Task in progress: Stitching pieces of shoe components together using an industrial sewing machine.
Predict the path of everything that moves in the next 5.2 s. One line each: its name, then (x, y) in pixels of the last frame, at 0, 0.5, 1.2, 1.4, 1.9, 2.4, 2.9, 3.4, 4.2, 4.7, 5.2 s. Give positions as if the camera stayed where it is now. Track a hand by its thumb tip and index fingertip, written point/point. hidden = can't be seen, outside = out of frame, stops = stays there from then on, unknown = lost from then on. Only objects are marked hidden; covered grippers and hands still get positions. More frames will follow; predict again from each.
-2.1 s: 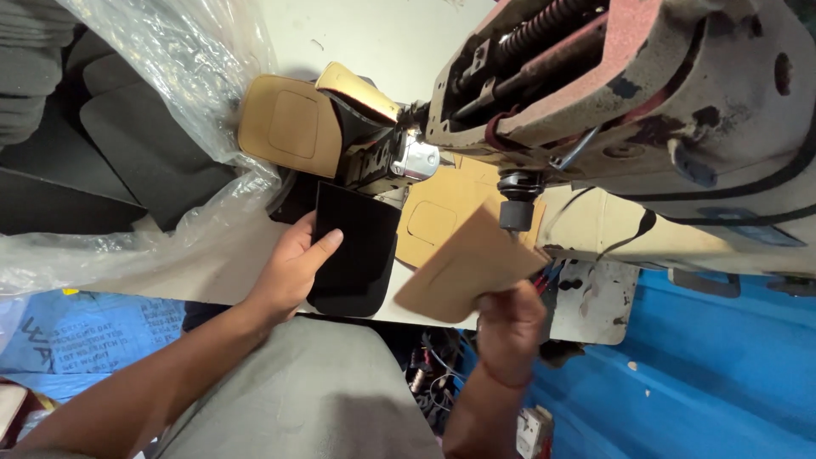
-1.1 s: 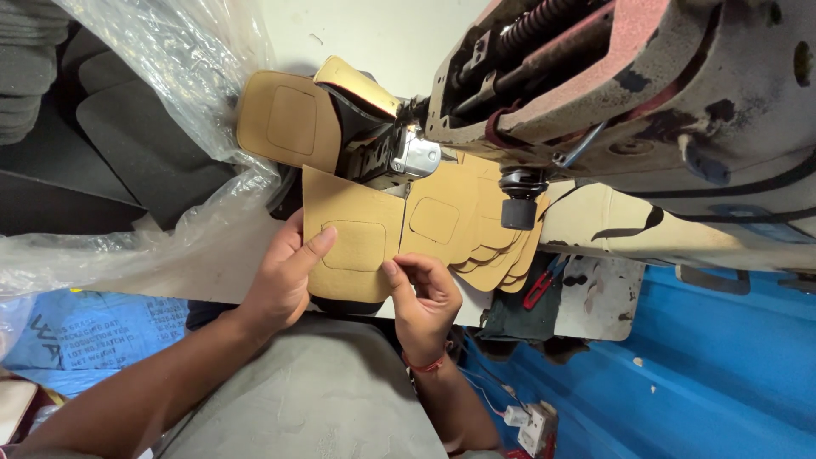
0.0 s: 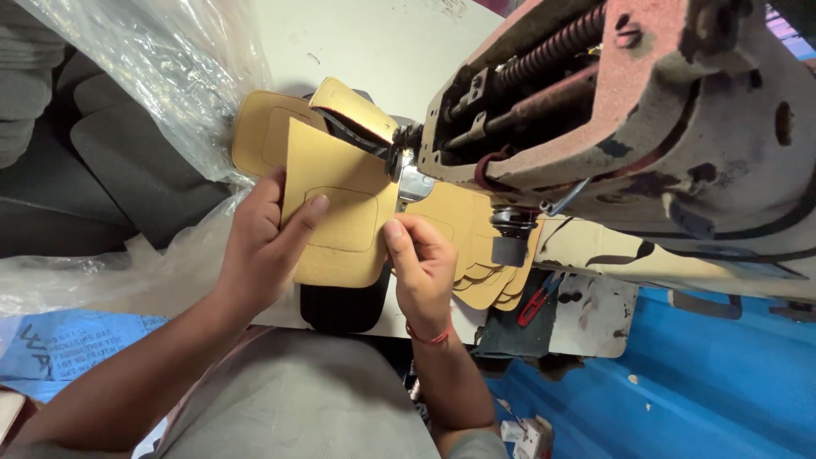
tan shoe panel with stitched square: (338, 208) (338, 192) (340, 187) (349, 190) (340, 182) (343, 170) (353, 135) (334, 109) (311, 150) (312, 167) (323, 167)
left hand: (321, 201)/(323, 172) (323, 181)/(327, 150) (322, 175)/(330, 140) (327, 183)/(338, 147) (329, 217)/(341, 189) (333, 210)/(347, 178) (348, 177)/(356, 167) (347, 149)/(346, 141) (307, 176)/(315, 154) (310, 193)/(319, 176) (326, 196)/(332, 191)
right hand: (395, 229)/(383, 226) (652, 281)/(680, 280) (600, 288)/(615, 271) (413, 276)/(404, 258) (377, 265)/(367, 260) (385, 247)/(373, 253) (390, 237)/(372, 235) (353, 273)/(343, 273) (344, 277)/(336, 274) stops

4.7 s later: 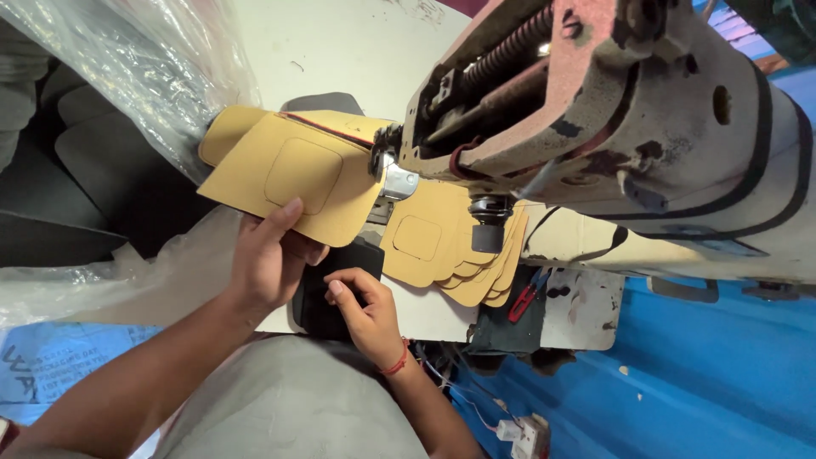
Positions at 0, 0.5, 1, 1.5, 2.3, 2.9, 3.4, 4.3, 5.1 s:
tan shoe panel with stitched square: (298, 176) (311, 175) (319, 157) (321, 163) (332, 198) (337, 212) (335, 193) (347, 103) (336, 102)
left hand: (298, 202)/(306, 185) (313, 205)/(320, 199) (298, 180)/(323, 188) (296, 194)/(325, 246) (312, 301)/(302, 268) (306, 220)/(288, 178) (321, 232)/(304, 178) (339, 139)/(315, 76) (344, 175)/(308, 126)
right hand: (334, 285)/(327, 283) (335, 282)/(329, 280) (337, 279)/(332, 277) (340, 282)/(336, 278) (358, 280)/(347, 273) (369, 279)/(347, 282) (371, 276)/(350, 277) (654, 285)/(677, 281) (500, 259)/(544, 239)

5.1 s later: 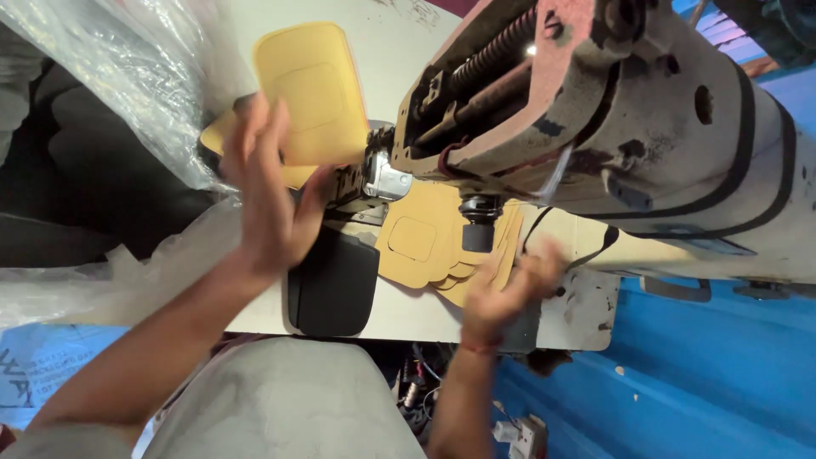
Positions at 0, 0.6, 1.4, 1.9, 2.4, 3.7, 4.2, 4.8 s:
tan shoe panel with stitched square: (312, 92) (272, 101) (215, 114) stops
tan shoe panel with stitched square: (413, 238) (404, 236) (396, 318) (320, 277) (310, 266) (311, 205) (316, 205) (318, 199)
black foam pad: (333, 283) (341, 286) (312, 280) (370, 250) hidden hidden hidden hidden
left hand: (329, 170)/(292, 121) (323, 297)/(325, 276) (297, 229)/(309, 215) (256, 224)/(311, 214) (299, 239)/(309, 210) (308, 170)/(310, 143) (312, 168)/(312, 146) (313, 158)/(321, 133)
right hand: (488, 253)/(530, 233) (404, 274)/(419, 251) (416, 302)/(415, 283) (362, 290)/(370, 278) (358, 283)/(367, 272) (624, 266)/(652, 267) (597, 266)/(638, 271) (549, 291)/(547, 282)

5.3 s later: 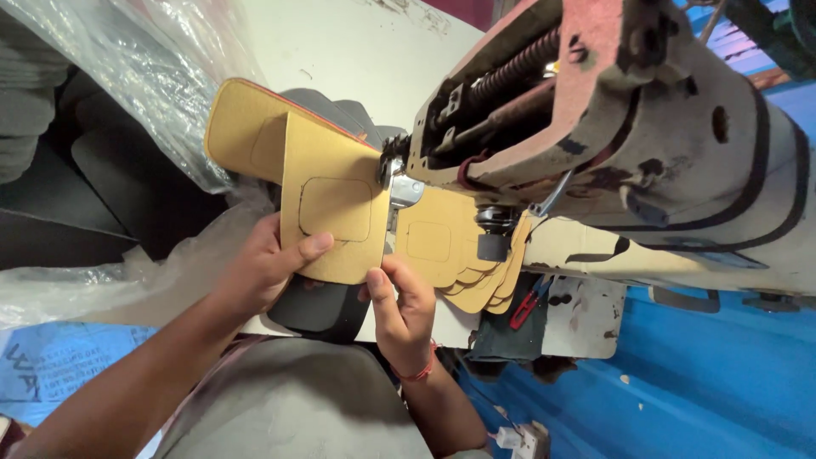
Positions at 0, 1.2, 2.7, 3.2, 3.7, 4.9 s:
tan shoe panel with stitched square: (334, 201) (337, 132) (298, 161) (310, 182) (313, 152) (311, 197)
left hand: (324, 237)/(336, 222) (336, 171)/(345, 149) (314, 185)/(320, 172) (319, 199)/(332, 195) (325, 169)/(342, 172) (324, 371)/(348, 363)
right hand: (373, 274)/(363, 270) (373, 238)/(358, 234) (337, 276)/(331, 271) (337, 276)/(330, 270) (339, 275)/(334, 269) (360, 275)/(345, 268)

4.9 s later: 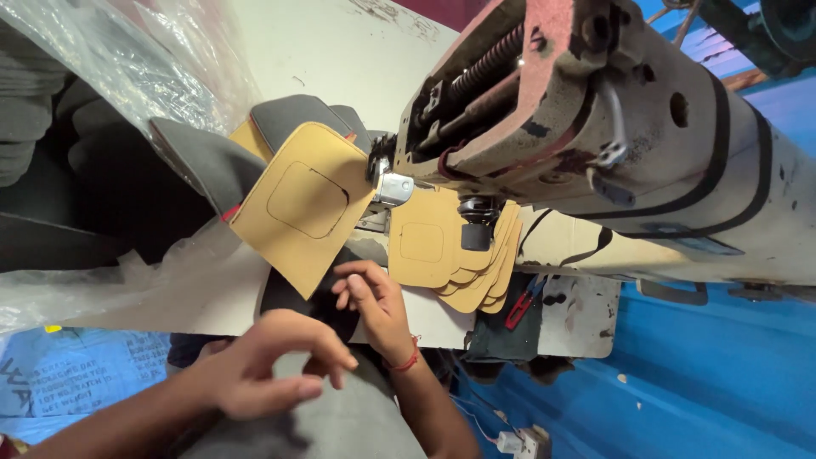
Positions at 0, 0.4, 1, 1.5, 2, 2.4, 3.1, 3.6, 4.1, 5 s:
tan shoe panel with stitched square: (303, 204) (313, 210) (323, 215) (328, 179) (336, 134) (337, 97) hidden hidden hidden (310, 202)
black foam pad: hidden hidden hidden hidden hidden hidden (293, 168) (288, 200) (289, 222) (299, 198)
left hand: (316, 373)/(340, 365) (293, 210)/(284, 171) (310, 244)/(302, 204) (325, 211)/(309, 167) (334, 163)/(316, 121) (335, 130)/(316, 87) (300, 149)/(279, 154) (293, 202)/(278, 214) (290, 210)/(260, 200) (308, 210)/(264, 152)
right hand: (353, 279)/(339, 273) (329, 284)/(320, 275) (354, 289)/(340, 298) (371, 250)/(351, 253) (407, 235)/(400, 225) (640, 274)/(656, 275) (616, 279)/(642, 279) (607, 282)/(643, 284) (599, 284)/(634, 284) (586, 280)/(633, 283)

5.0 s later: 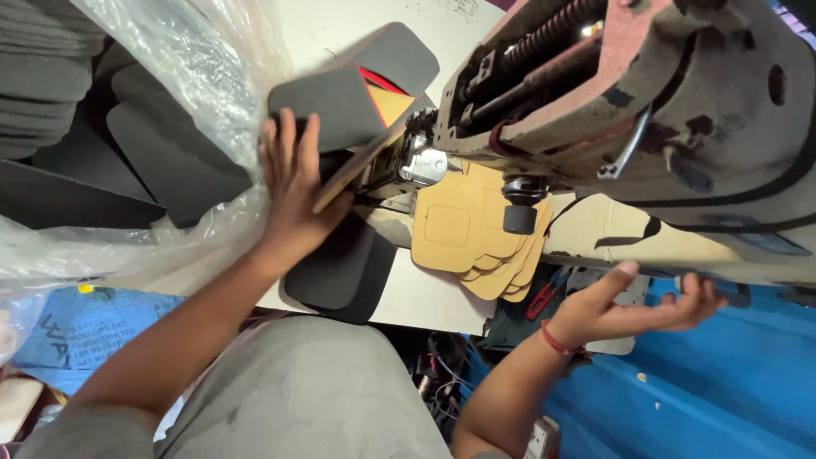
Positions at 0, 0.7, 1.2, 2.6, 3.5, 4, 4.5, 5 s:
black foam pad: (344, 166) (388, 133) stops
tan shoe panel with stitched square: (446, 224) (446, 224) (449, 210) (440, 207) (453, 228) (392, 282) (376, 241) (367, 211)
black foam pad: (326, 274) (326, 274) (360, 252) (388, 263) (384, 268) (394, 227) hidden hidden
left hand: (349, 181)/(311, 117) (338, 261)/(350, 242) (347, 254)/(338, 193) (379, 266)/(385, 254) (370, 264)/(379, 251) (363, 232)/(381, 218) (353, 226)/(370, 207) (346, 194)/(359, 175)
right hand: (635, 267)/(684, 274) (437, 239)/(482, 210) (447, 237)/(471, 208) (437, 243)/(451, 215) (470, 241)/(462, 238) (426, 282)/(427, 266) (407, 264)/(417, 247) (410, 233)/(400, 241)

